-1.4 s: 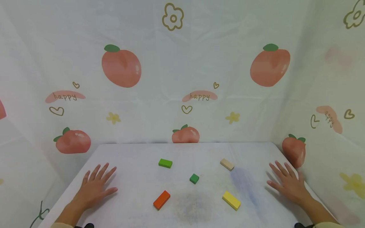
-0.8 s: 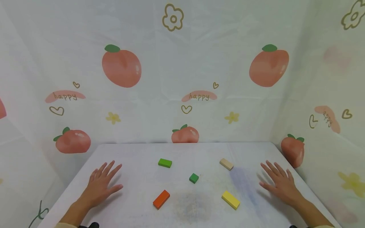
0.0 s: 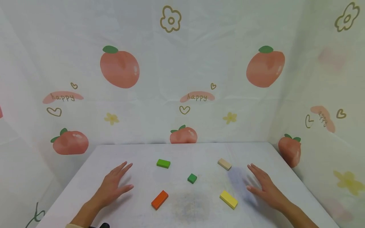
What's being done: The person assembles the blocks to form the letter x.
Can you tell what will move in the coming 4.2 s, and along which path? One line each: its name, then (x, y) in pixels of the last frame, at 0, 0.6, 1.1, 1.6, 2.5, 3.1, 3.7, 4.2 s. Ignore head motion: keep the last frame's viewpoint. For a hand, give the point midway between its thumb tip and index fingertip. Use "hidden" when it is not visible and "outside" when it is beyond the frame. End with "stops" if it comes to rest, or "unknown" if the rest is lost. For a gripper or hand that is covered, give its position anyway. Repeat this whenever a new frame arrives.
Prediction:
left hand: (130, 176) (143, 171) (153, 169) (161, 171) (178, 173) (185, 173) (189, 176) (190, 177)
right hand: (247, 178) (242, 175) (237, 176) (230, 180) (222, 190) (223, 197) (225, 201) (225, 201)

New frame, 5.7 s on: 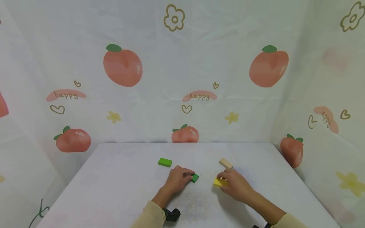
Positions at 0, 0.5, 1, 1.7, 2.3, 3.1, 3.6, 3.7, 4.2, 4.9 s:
yellow rectangular block: (220, 182) (218, 181) (214, 185) (208, 185) (203, 183) (201, 182) (201, 182) (201, 182) (202, 185) (202, 185)
left hand: (192, 177) (192, 177) (192, 177) (192, 177) (192, 177) (192, 177) (192, 175) (192, 174) (187, 170) (180, 179)
right hand: (218, 186) (216, 184) (212, 188) (205, 188) (201, 186) (197, 184) (196, 182) (196, 180) stops

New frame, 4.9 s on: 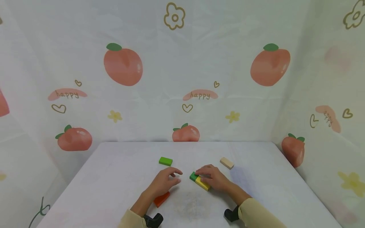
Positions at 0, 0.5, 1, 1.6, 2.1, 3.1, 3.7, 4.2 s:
red-orange rectangular block: (162, 199) (162, 199) (162, 199) (162, 199) (163, 196) (165, 195) (166, 194) (169, 192)
left hand: (180, 178) (178, 184) (173, 188) (170, 192) (168, 196) (167, 197) (169, 196) (171, 195)

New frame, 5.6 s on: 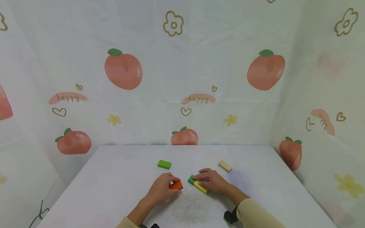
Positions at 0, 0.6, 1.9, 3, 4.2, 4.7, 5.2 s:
red-orange rectangular block: (176, 186) (180, 185) (187, 185) (188, 184) (187, 189) stops
left hand: (178, 187) (182, 188) (187, 188) (190, 184) stops
right hand: (194, 182) (194, 182) (194, 182) (194, 182) (202, 175) (210, 172) (220, 167)

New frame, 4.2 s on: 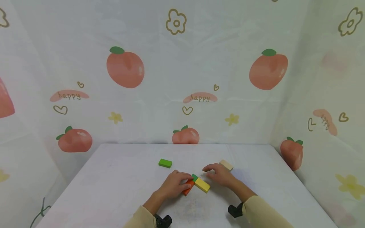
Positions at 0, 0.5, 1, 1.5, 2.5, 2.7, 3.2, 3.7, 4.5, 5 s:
beige wooden block: (227, 165) (227, 165) (226, 165) (224, 165) (223, 164) (222, 163) (220, 159) (217, 159) (211, 162) (207, 167)
right hand: (203, 174) (211, 171) (221, 167) (222, 167) (222, 164) (221, 162) (219, 161) (215, 161) (210, 164) (207, 168)

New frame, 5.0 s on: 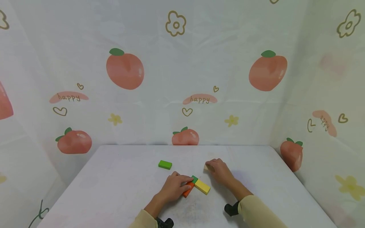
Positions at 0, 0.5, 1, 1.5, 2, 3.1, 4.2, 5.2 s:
beige wooden block: (207, 168) (203, 172) (202, 174) (201, 175) (199, 175) (198, 173) stops
left hand: (191, 185) (191, 185) (191, 184) (191, 184) (191, 184) (191, 184) (185, 178) (170, 169)
right hand: (206, 169) (202, 173) (200, 177) (200, 178) (198, 176) (197, 174) (192, 187) (192, 193)

